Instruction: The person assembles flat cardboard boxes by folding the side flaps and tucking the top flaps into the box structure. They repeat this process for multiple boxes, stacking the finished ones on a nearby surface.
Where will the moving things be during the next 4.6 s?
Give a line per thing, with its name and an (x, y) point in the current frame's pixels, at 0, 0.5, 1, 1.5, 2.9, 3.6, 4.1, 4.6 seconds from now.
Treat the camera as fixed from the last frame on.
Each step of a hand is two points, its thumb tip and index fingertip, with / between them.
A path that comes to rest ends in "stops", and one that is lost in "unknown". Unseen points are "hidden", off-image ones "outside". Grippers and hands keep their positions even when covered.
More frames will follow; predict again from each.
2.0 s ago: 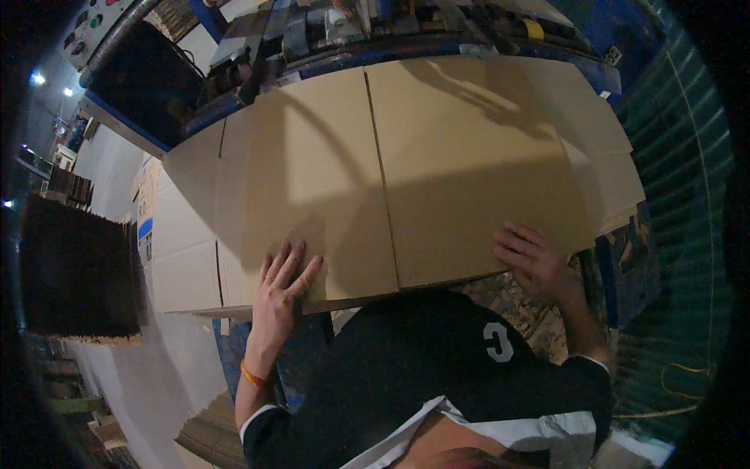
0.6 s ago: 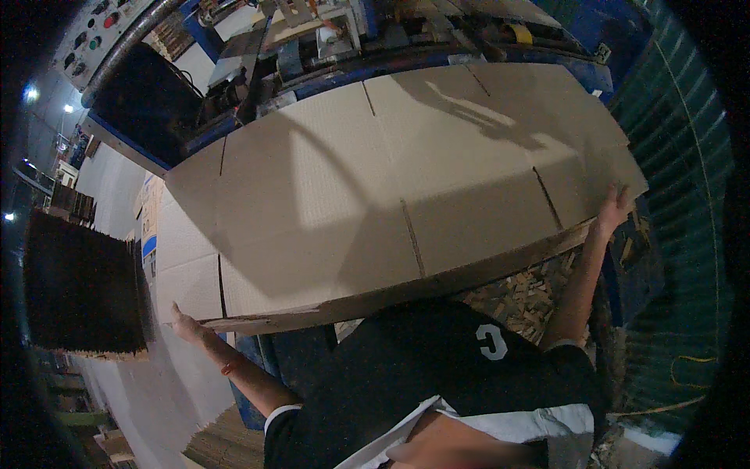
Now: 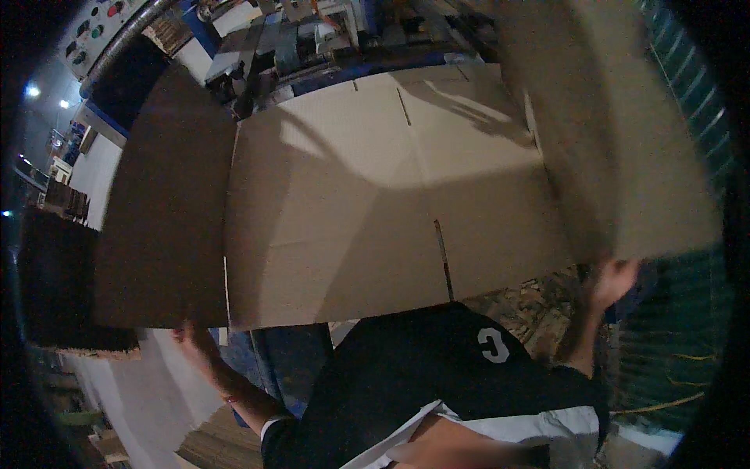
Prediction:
flat cardboard box blank: (387, 205) (391, 176) (366, 123) (375, 77) hidden hidden hidden hidden
flat cardboard box blank: hidden (191, 230) (191, 230) (191, 230) (395, 182) (372, 91) (358, 53) hidden
flat cardboard box blank: hidden hidden hidden hidden (191, 223) (191, 223) (378, 178) (376, 169)
left hand: (190, 311)/(187, 296) (293, 276)/(307, 245) (268, 206)/(270, 165) (290, 136)/(280, 103) (289, 288)/(299, 261) (294, 147)/(289, 115) (189, 285)/(172, 293) (142, 314)/(140, 303)
right hand: (611, 235)/(622, 220) (512, 251)/(498, 223) (475, 200)/(463, 172) (476, 109)/(468, 88) (499, 267)/(480, 255) (451, 119)/(443, 96) (586, 189)/(606, 183) (631, 178)/(635, 171)

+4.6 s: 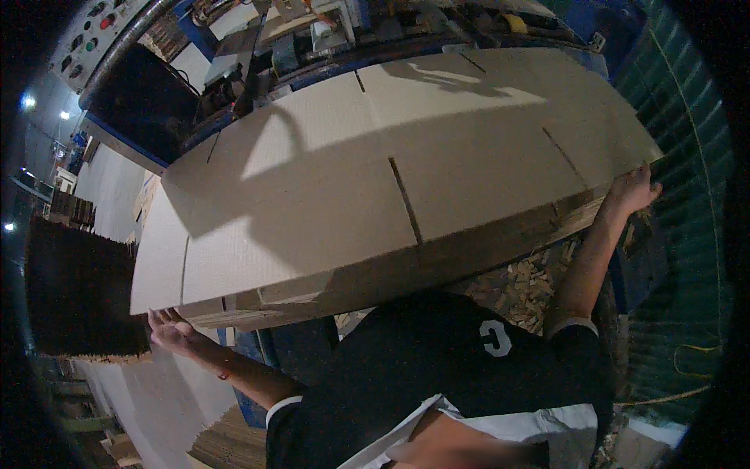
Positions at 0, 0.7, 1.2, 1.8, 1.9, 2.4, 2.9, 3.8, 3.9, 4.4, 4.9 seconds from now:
flat cardboard box blank: (375, 164) (391, 174) (375, 103) (363, 24) hidden hidden hidden hidden hidden hidden hidden
flat cardboard box blank: hidden (192, 225) (192, 225) (192, 225) (392, 166) (401, 168) (381, 189) (377, 116) (377, 103) (369, 52) hidden
flat cardboard box blank: hidden hidden hidden hidden hidden hidden (372, 218) (372, 218) (372, 218) (372, 218) (386, 176)
left hand: (150, 318)/(148, 307) (303, 284)/(318, 258) (296, 181)/(300, 150) (163, 271)/(144, 277) (166, 287)/(153, 294) (151, 299)/(151, 293) (219, 300)/(209, 289) (288, 201)/(295, 165) (294, 191)/(296, 155) (251, 171)/(224, 145) (160, 297)/(153, 306)
right hand: (636, 165)/(640, 158) (508, 258)/(491, 249) (493, 144)/(483, 116) (597, 181)/(612, 182) (597, 183)/(609, 182) (622, 186)/(625, 178) (539, 264)/(534, 246) (474, 182)/(460, 147) (470, 164)/(457, 132) (488, 107)/(495, 78) (602, 163)/(620, 162)

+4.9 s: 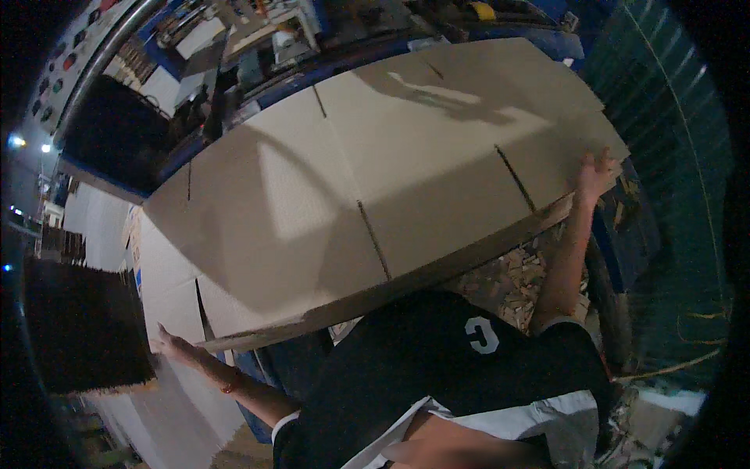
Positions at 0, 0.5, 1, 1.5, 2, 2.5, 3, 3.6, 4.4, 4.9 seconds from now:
flat cardboard box blank: (357, 193) (324, 197) (366, 213) (352, 174) (339, 68) hidden hidden hidden hidden hidden
flat cardboard box blank: hidden (176, 269) (176, 269) (176, 269) (176, 269) (371, 180) (355, 205) (365, 186) (337, 91) (331, 49)
left hand: (157, 328)/(151, 337) (116, 309)/(117, 301) (268, 332)/(263, 310) (275, 284)/(285, 251) (249, 152)/(228, 124) (185, 326)/(193, 337) (168, 324)/(155, 315) (299, 303)/(311, 274) (263, 149)/(255, 124) (188, 218)/(161, 212)
right hand: (585, 147)/(605, 144) (613, 135)/(615, 129) (507, 270)/(486, 256) (491, 218)/(475, 182) (450, 100)/(452, 71) (604, 146)/(609, 144) (655, 155)/(670, 139) (497, 255)/(480, 239) (415, 107)/(410, 77) (412, 87)/(429, 62)

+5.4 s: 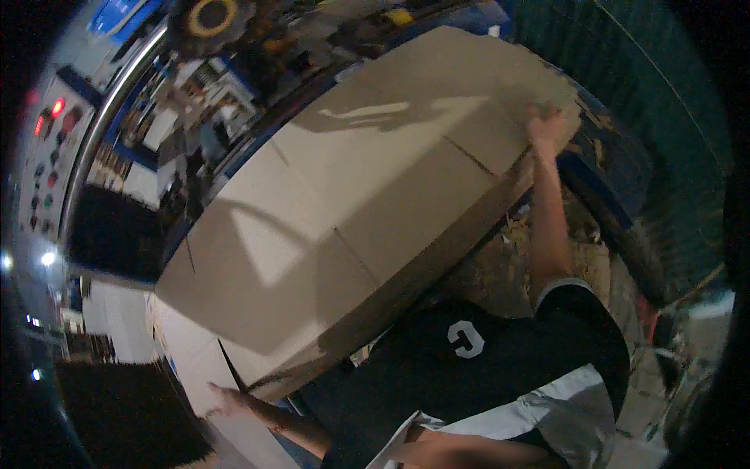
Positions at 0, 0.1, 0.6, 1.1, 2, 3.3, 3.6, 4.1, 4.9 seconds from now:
flat cardboard box blank: (334, 211) (323, 217) (301, 257) (318, 219) (243, 110) hidden hidden hidden hidden
flat cardboard box blank: hidden hidden hidden (191, 331) (299, 234) (314, 241) (303, 216) (288, 176) (281, 140)
left hand: (208, 391)/(194, 394) (202, 392)/(193, 395) (238, 390)/(225, 383) (286, 333)/(283, 307) (208, 373)/(200, 389) (309, 357)/(306, 332) (285, 329)/(282, 300) (278, 301)/(277, 272) (236, 213)/(224, 190)
right hand: (530, 104)/(552, 97) (543, 91)/(560, 86) (528, 187)/(530, 158) (452, 239)/(425, 224) (523, 108)/(547, 91) (473, 257)/(453, 254) (458, 220)/(430, 175) (443, 176)/(413, 136) (370, 128)/(360, 105)

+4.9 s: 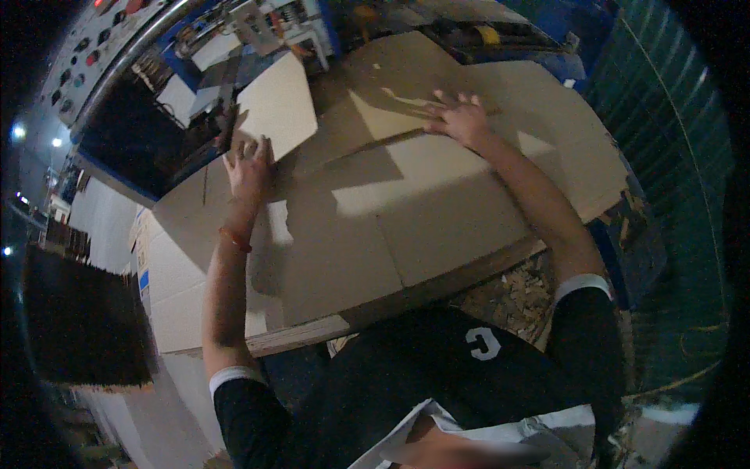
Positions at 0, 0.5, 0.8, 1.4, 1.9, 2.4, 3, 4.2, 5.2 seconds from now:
flat cardboard box blank: (346, 106) (343, 76) hidden hidden hidden hidden hidden hidden hidden
flat cardboard box blank: (369, 217) (369, 217) (369, 217) (369, 217) (382, 203) (382, 208) (367, 200) (350, 121) hidden
flat cardboard box blank: hidden hidden hidden hidden hidden hidden hidden (358, 228) (352, 198)
left hand: (267, 160)/(264, 133) (342, 332)/(409, 319) (400, 390)/(449, 379) (418, 420)/(442, 402) (440, 430)/(446, 405) (173, 365)/(184, 331) (140, 338)/(148, 309) (275, 204)/(264, 171) (163, 346)/(158, 341)
right hand: (431, 129)/(428, 103) (522, 166)/(534, 144) (577, 184)/(591, 182) (570, 176)/(591, 174) (584, 177)/(601, 176) (615, 171)/(619, 164) (636, 176)/(648, 156) (444, 162)/(431, 126) (610, 148)/(619, 145)

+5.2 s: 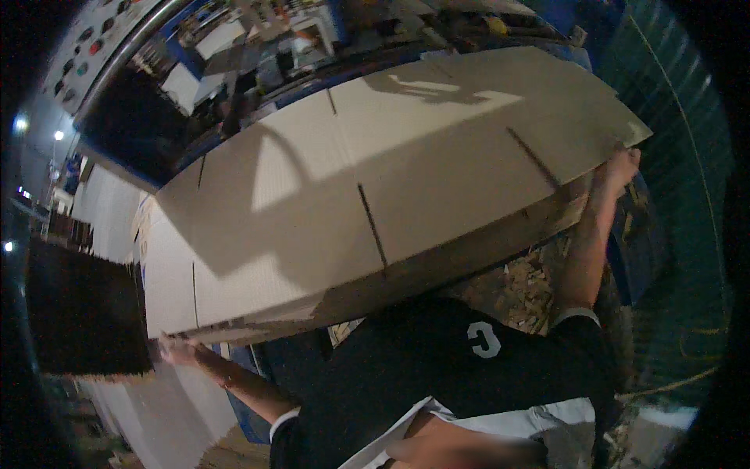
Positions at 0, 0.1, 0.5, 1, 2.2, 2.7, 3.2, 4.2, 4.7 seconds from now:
flat cardboard box blank: (357, 182) (353, 174) (366, 198) (372, 182) (311, 62) hidden hidden hidden hidden
flat cardboard box blank: hidden hidden hidden (184, 246) (184, 246) (284, 238) (327, 218) (357, 137) (320, 98)
left hand: (165, 334)/(159, 328) (163, 329)/(156, 325) (210, 328)/(199, 317) (292, 293)/(303, 266) (228, 237)/(185, 249) (188, 296)/(174, 323) (157, 334)/(157, 326) (270, 244)/(266, 213) (275, 153)/(258, 128)
right hand: (616, 141)/(625, 139) (627, 130)/(633, 119) (520, 264)/(514, 254) (489, 257)/(471, 230) (456, 123)/(453, 93) (594, 164)/(609, 164) (650, 174)/(662, 161) (471, 198)/(454, 156) (433, 104)/(432, 80)

